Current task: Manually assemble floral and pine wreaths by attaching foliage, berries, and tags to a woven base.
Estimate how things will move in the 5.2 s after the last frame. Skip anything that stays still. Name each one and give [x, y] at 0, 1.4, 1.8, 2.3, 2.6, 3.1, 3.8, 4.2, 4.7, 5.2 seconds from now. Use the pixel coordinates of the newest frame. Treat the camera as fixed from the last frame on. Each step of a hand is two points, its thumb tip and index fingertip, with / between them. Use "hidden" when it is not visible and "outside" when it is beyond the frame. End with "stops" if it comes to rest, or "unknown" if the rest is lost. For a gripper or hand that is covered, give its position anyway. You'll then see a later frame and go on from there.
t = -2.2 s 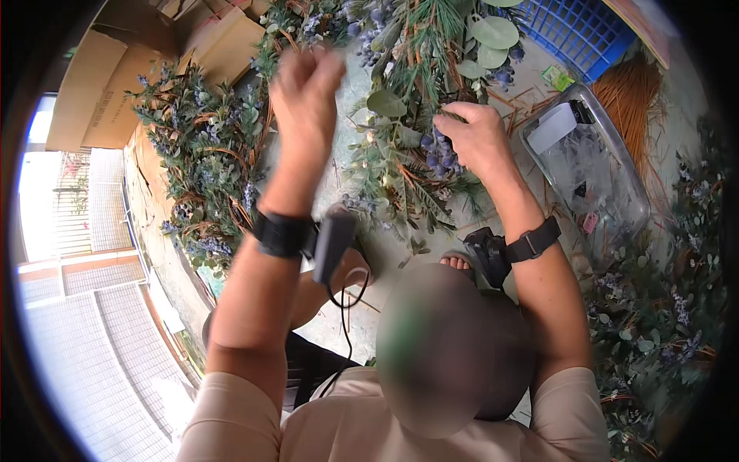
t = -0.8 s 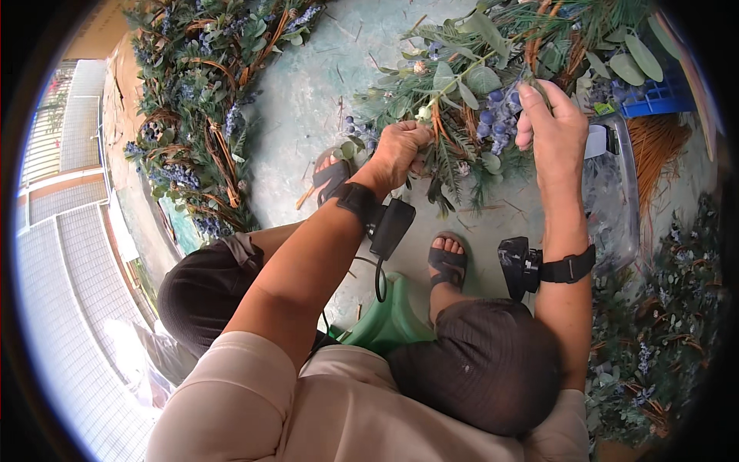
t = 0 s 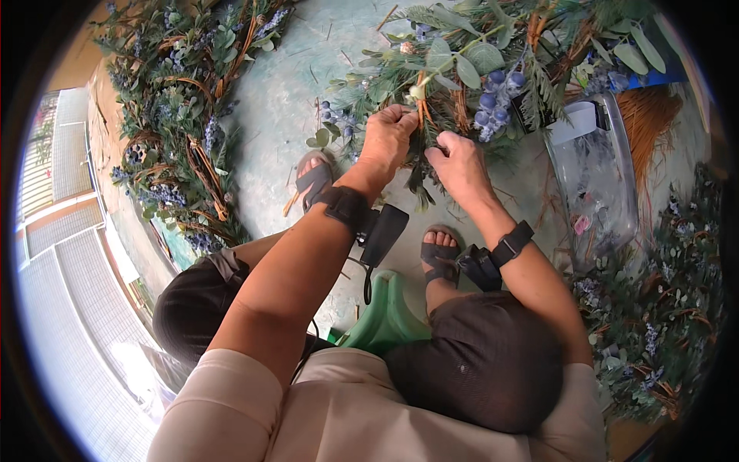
pine, eucalyptus and blue berry swag on a woven twig base: [479, 69] [473, 76] [477, 77] [502, 82] [506, 81] [512, 93] [478, 95] [463, 116] stops
left hand: [417, 114]/[421, 117] [406, 117]/[413, 122] [412, 124]/[417, 126] [436, 122]/[437, 124] [449, 140]/[452, 137] [465, 149]/[457, 150] [396, 117]/[399, 110] [419, 113]/[423, 108] [462, 182]/[466, 178] [455, 172]/[459, 154]
right hand: [430, 150]/[442, 152] [429, 157]/[434, 158] [441, 158]/[439, 158] [445, 151]/[443, 155] [450, 175]/[450, 168] [471, 175]/[472, 173] [447, 170]/[442, 168] [478, 173]/[463, 168] [497, 152]/[486, 159] [495, 144]/[488, 144]

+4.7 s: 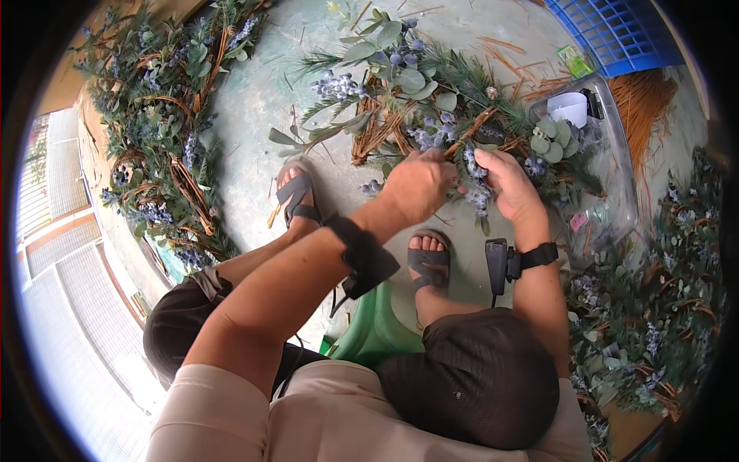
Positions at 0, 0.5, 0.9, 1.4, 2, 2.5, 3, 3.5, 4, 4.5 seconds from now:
pine, eucalyptus and blue berry swag on a woven twig base: [445, 119] [444, 114] [443, 120] [445, 123] [441, 126] [436, 121] [436, 121] [442, 127] [451, 131] [455, 129]
left hand: [445, 185]/[449, 180] [438, 174]/[441, 155] [442, 178]/[445, 163] [460, 170]/[452, 168] [445, 177]/[448, 167] [440, 167]/[434, 158] [446, 149]/[446, 156] [445, 133]/[432, 129] [436, 140]/[438, 137] [462, 122]/[461, 123]
right hand: [480, 151]/[470, 158] [479, 142]/[471, 143] [466, 177]/[482, 167] [474, 169]/[482, 174] [461, 164]/[455, 172] [444, 155]/[450, 170] [452, 157]/[449, 165] [443, 175]/[438, 172] [442, 168]/[437, 174] [441, 169]/[441, 177]

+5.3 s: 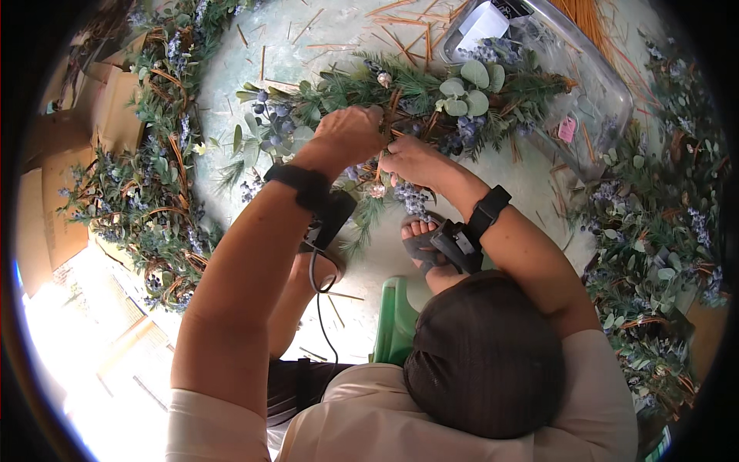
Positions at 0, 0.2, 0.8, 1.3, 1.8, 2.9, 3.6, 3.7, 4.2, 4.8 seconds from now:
pine, eucalyptus and blue berry swag on a woven twig base: [387, 115] [388, 116] [390, 120] [395, 118] [394, 116] [405, 124] [365, 103] [336, 76] [198, 185] [198, 228]
left hand: [374, 138]/[372, 124] [376, 137]/[374, 126] [378, 128]/[374, 130] [380, 136]/[371, 124] [373, 129]/[368, 128] [371, 142]/[363, 142] [309, 203]/[308, 187] [305, 194]/[299, 180] [157, 244]/[152, 228] [77, 311]/[81, 295]
right hand: [380, 165]/[385, 169] [383, 162]/[391, 169] [392, 170]/[400, 167] [416, 162]/[418, 166] [416, 152]/[416, 155] [535, 122]/[524, 128] [495, 46]/[482, 46] outside [216, 169]/[214, 143] [374, 159]/[367, 149]

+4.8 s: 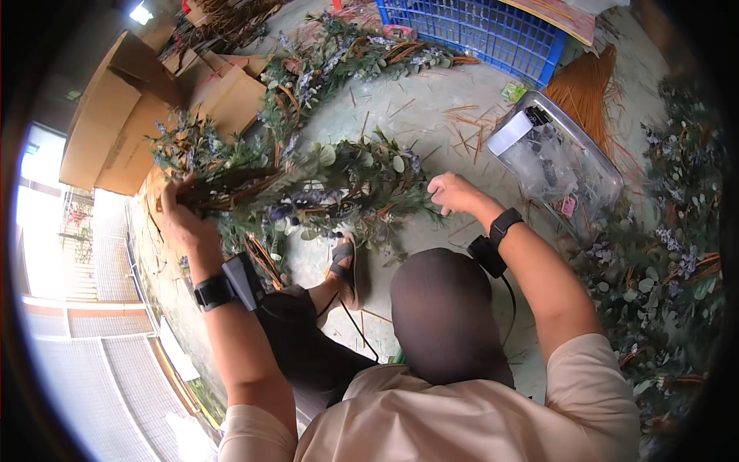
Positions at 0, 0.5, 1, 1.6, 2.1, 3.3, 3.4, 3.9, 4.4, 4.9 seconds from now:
pine, eucalyptus and blue berry swag on a woven twig base: [318, 191] [342, 198] [331, 204] [314, 202] [309, 191] [335, 191] [335, 193] [335, 204] [345, 203] [341, 193]
left hand: [171, 183]/[183, 178] [171, 189]/[185, 176] [178, 180]/[185, 174] [183, 175]/[191, 175] [175, 181]/[185, 181] [174, 176]/[185, 183] [173, 180]/[184, 186] [166, 190]/[176, 196] [165, 172]/[182, 166] [175, 158]/[191, 155]
right hand: [435, 198]/[431, 193] [452, 183]/[448, 181] [426, 217]/[431, 211] [381, 186]/[378, 172] [390, 209]/[392, 196] [411, 174]/[397, 165] [407, 170]/[392, 160] [389, 194]/[383, 189] [410, 219]/[411, 213] [385, 192]/[382, 196]

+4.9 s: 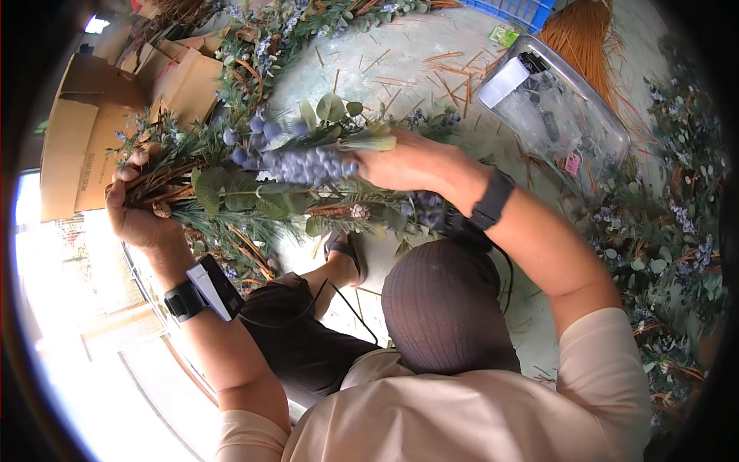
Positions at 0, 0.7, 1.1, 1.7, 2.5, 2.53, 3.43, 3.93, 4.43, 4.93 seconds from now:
pine, eucalyptus and blue berry swag on a woven twig base: [306, 179] [322, 191] [319, 191] [329, 169] [319, 193] [316, 195] [329, 190] [330, 190] [334, 193] [336, 197]
left hand: [114, 187]/[128, 177] [122, 213]/[137, 202] [109, 214]/[122, 197] [123, 206]/[136, 195] [136, 224]/[146, 213] [135, 225]/[146, 213] [144, 225]/[151, 219] [143, 222]/[149, 215] [141, 226]/[148, 217] [134, 233]/[140, 217]
right hand: [362, 166]/[360, 170] [436, 146]/[430, 143] [423, 187]/[417, 182] [424, 186]/[413, 165] [417, 214]/[416, 209] [418, 219]/[415, 215] [410, 166]/[407, 161] [444, 149]/[431, 140] [426, 140]/[417, 137] [432, 149]/[439, 160]

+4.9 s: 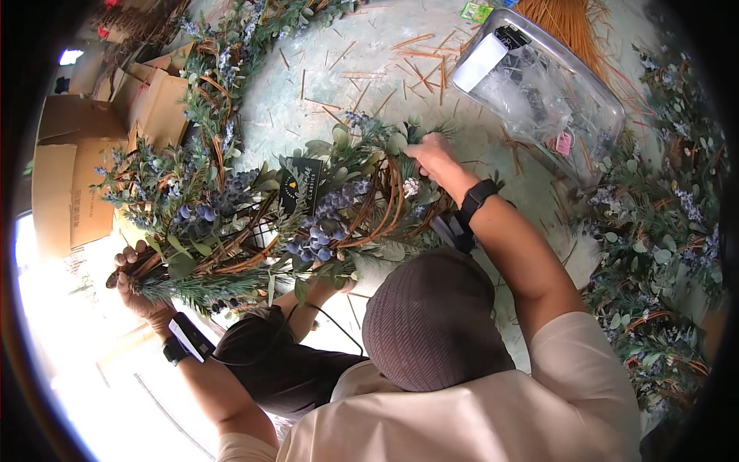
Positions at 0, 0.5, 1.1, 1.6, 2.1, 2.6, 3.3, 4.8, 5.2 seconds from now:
pine, eucalyptus and blue berry swag on a woven twig base: [303, 217] [303, 218] [297, 188] [294, 195] [285, 196] [285, 193] [282, 180] [608, 316] hidden
left hand: [121, 279]/[123, 263] [116, 276]/[118, 264] [123, 297]/[112, 271] [129, 307]/[121, 292] [124, 299]/[117, 279] [124, 299]/[118, 278] [113, 255]/[111, 227] [115, 218]/[116, 195] [219, 328]/[223, 327]
right hand: [404, 148]/[414, 158] [426, 166]/[430, 162] [448, 145]/[454, 141] [387, 100]/[399, 105] [407, 80]/[408, 83] [362, 163]/[348, 152] [428, 142]/[412, 128] [706, 321]/[710, 305] unknown

